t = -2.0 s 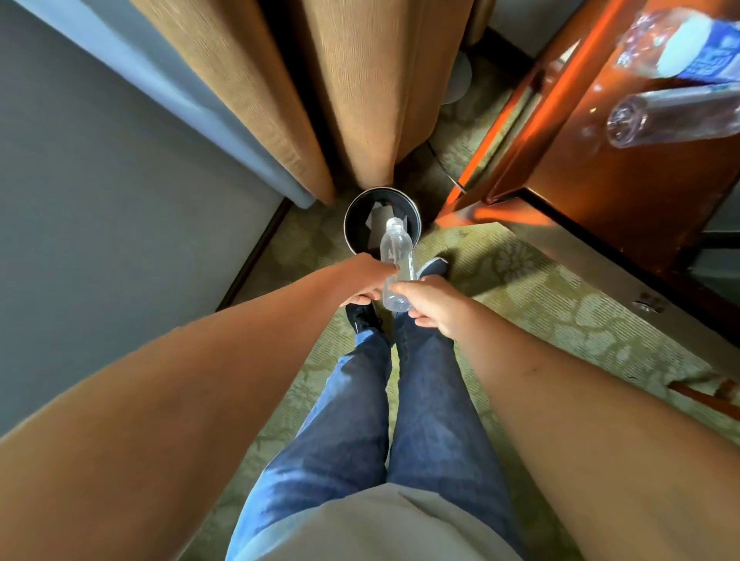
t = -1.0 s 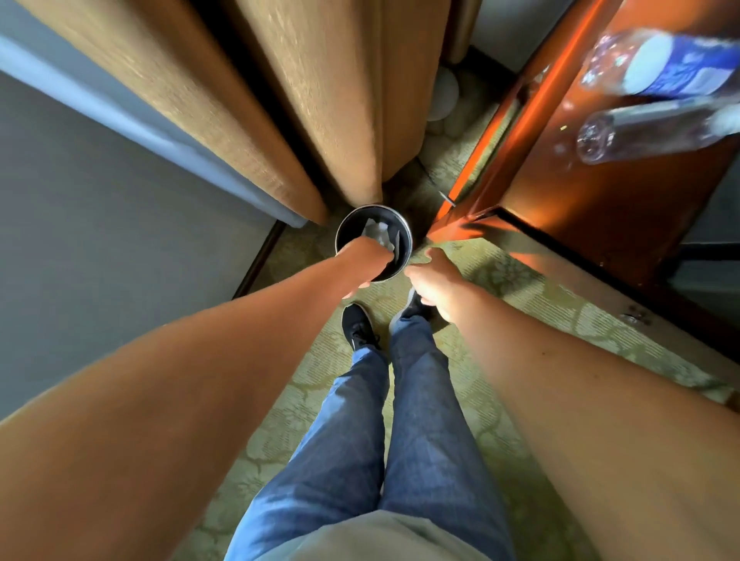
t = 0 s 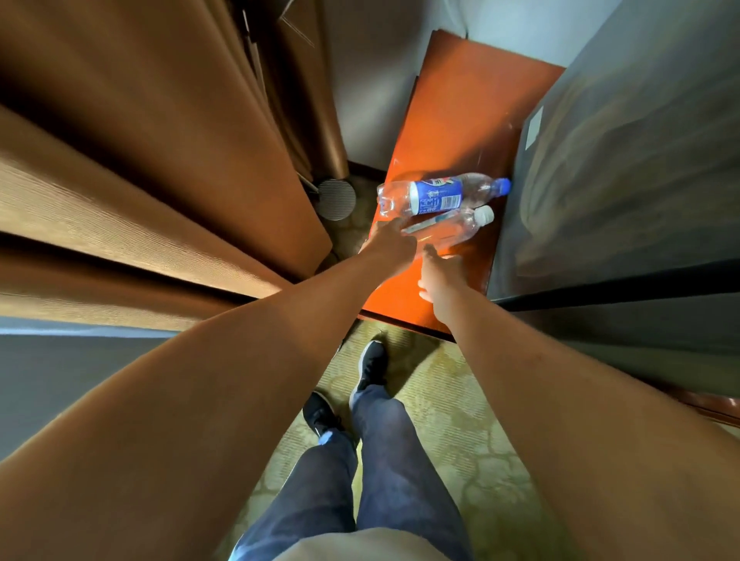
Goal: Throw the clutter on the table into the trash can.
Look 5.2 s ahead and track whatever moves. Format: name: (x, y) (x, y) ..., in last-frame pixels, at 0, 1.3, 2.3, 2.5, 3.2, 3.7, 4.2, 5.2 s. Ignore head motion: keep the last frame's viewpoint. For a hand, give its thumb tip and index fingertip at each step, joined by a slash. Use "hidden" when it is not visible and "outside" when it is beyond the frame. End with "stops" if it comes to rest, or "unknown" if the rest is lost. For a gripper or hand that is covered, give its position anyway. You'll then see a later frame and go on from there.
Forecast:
clear plastic bottle with white cap: (445, 228) (312, 307) (299, 347) (306, 341) (306, 341) hidden hidden hidden
Pepsi bottle with blue label: (441, 194) (441, 194) (441, 194) (441, 194) (441, 194) (452, 207) (427, 218) (322, 345)
left hand: (408, 234)/(408, 217) (287, 323)/(289, 338) (274, 388)/(278, 387) (279, 383)/(282, 382) (305, 286)/(309, 276) (399, 211)/(401, 185) (372, 239)/(377, 233) (286, 370)/(295, 369)
right hand: (421, 241)/(431, 257) (277, 359)/(302, 341) (285, 372)/(290, 369) (294, 376)/(294, 375) (310, 300)/(319, 299) (405, 232)/(396, 244) (378, 246)/(382, 255) (284, 365)/(291, 376)

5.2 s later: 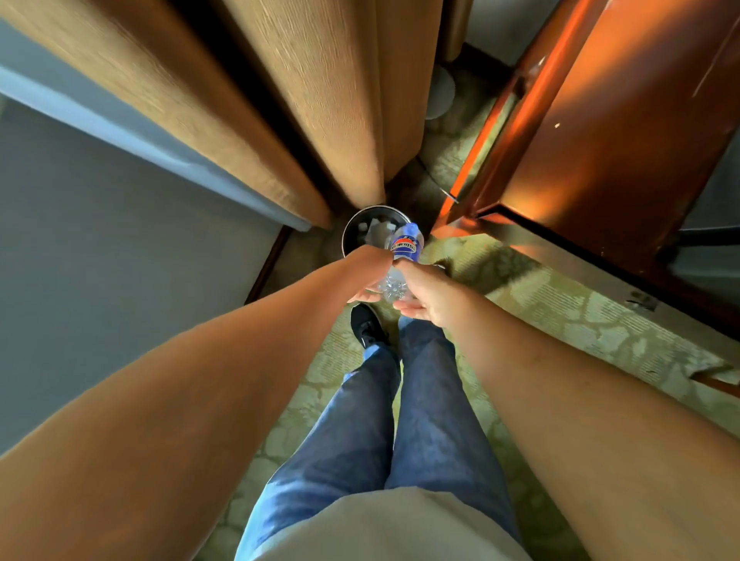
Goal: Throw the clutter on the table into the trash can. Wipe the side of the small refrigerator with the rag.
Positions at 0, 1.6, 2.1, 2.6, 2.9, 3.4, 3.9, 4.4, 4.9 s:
Pepsi bottle with blue label: (404, 254) (389, 249) (389, 249) (389, 249) (389, 249) (389, 249) (389, 249) (389, 249) hidden
right hand: (393, 261)/(394, 275) (449, 209)/(447, 208) unknown

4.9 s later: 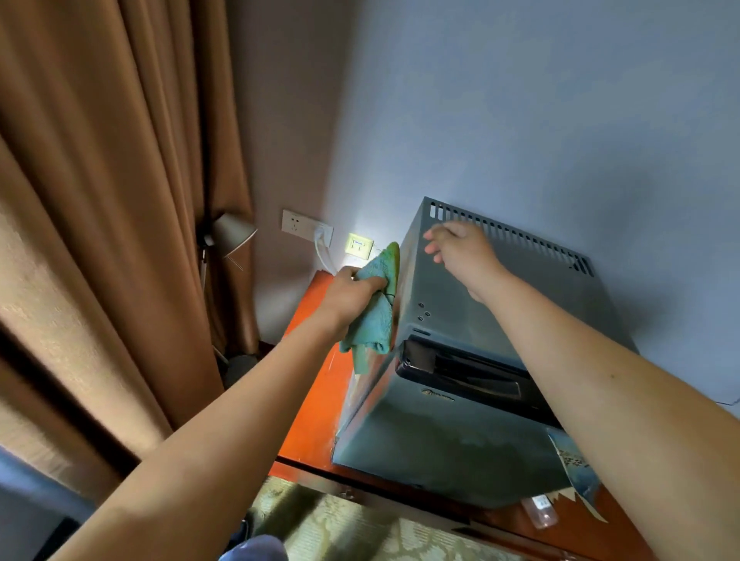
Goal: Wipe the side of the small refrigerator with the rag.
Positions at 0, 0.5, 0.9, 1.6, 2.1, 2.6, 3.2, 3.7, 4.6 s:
green rag: (375, 307) (367, 302) (371, 311) (383, 323) (384, 337) (376, 336) (374, 328) (379, 300) (391, 285)
left hand: (388, 281)/(373, 286) (391, 273)/(379, 268) (390, 292)/(385, 276) (400, 297)/(396, 288) (400, 313)/(391, 306) (397, 308)/(389, 303) (396, 296)/(389, 296) (404, 266)/(398, 269) (407, 251)/(405, 256)
right hand: (440, 229)/(425, 239) (430, 223)/(421, 230) (436, 222)/(424, 233) (435, 222)/(421, 236) (433, 222)/(420, 237) (421, 235)/(415, 235) (430, 249)/(428, 252) (434, 254)/(428, 251) (437, 249)/(431, 247)

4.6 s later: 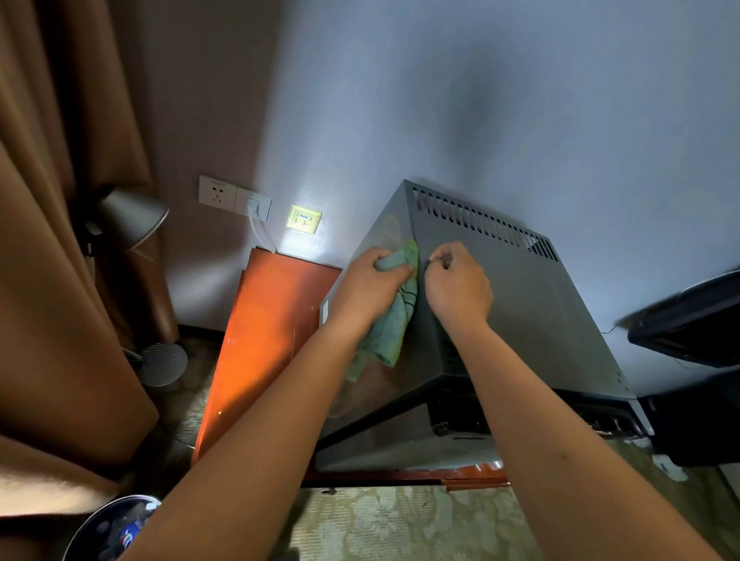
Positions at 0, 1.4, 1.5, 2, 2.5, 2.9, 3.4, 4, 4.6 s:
green rag: (392, 307) (378, 303) (383, 280) (383, 266) (381, 252) (376, 263) (379, 240) (386, 221) (370, 239)
left hand: (411, 266)/(403, 268) (395, 267)/(388, 273) (399, 248)/(394, 252) (397, 231)/(389, 240) (396, 218)/(391, 227) (388, 228)/(382, 237) (394, 206)/(391, 211) (399, 187)/(394, 192) (384, 209)/(383, 211)
right hand: (442, 260)/(433, 257) (436, 241)/(431, 252) (422, 222)/(418, 228) (426, 206)/(425, 218) (420, 211)/(423, 218) (413, 208)/(420, 219) (407, 217)/(412, 228) (407, 229)/(411, 232) (399, 221)/(414, 225)

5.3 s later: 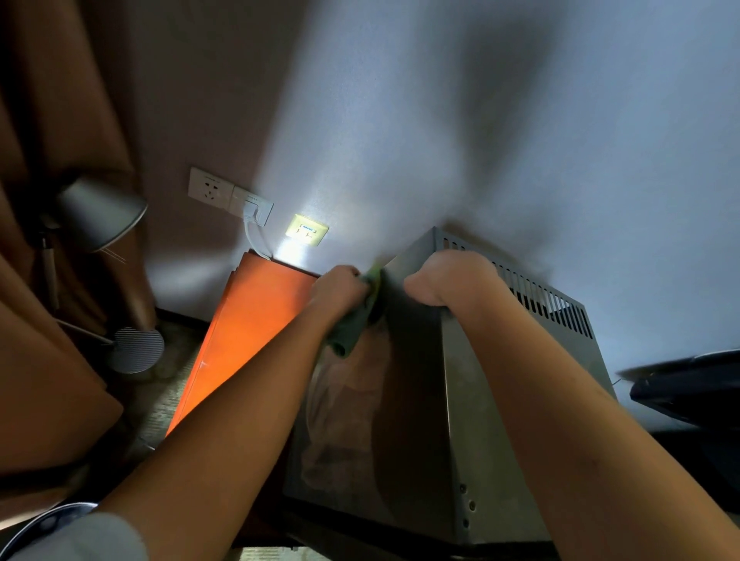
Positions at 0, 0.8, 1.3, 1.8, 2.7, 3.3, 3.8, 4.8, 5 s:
green rag: (357, 315) (359, 313) (366, 310) (369, 342) (355, 379) (378, 362) (381, 367) (376, 412) (340, 441)
left hand: (368, 282)/(363, 291) (380, 279)/(372, 283) (386, 275)/(377, 281) (394, 304)/(386, 305) (382, 338)/(377, 335) (402, 321)/(398, 320) (404, 325)/(399, 324) (408, 367)/(400, 369) (372, 406)/(362, 392)
right hand: (419, 280)/(437, 280) (421, 278)/(437, 278) (419, 277)/(440, 284) (422, 279)/(442, 285) (428, 282)/(454, 258) (428, 287)/(445, 278) (431, 287)/(442, 289) (423, 333)/(425, 311) (435, 372)/(414, 352)

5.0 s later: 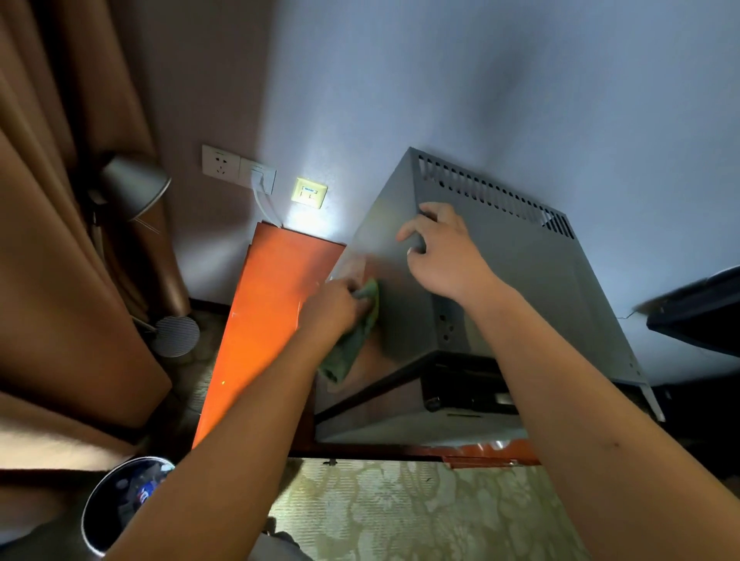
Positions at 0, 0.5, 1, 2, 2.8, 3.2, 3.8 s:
green rag: (351, 333) (350, 378) (347, 404) (362, 421) (338, 452) (365, 396) (346, 384)
left hand: (374, 299)/(366, 294) (373, 336)/(363, 334) (367, 357)/(356, 359) (377, 377)/(363, 379) (345, 406)/(335, 415) (372, 350)/(363, 357) (357, 350)/(350, 357)
right hand: (418, 250)/(400, 238) (414, 265)/(421, 268) (415, 268)/(417, 268) (414, 269)/(415, 267) (416, 270)/(415, 268) (416, 280)/(412, 281) (372, 325)/(359, 314)

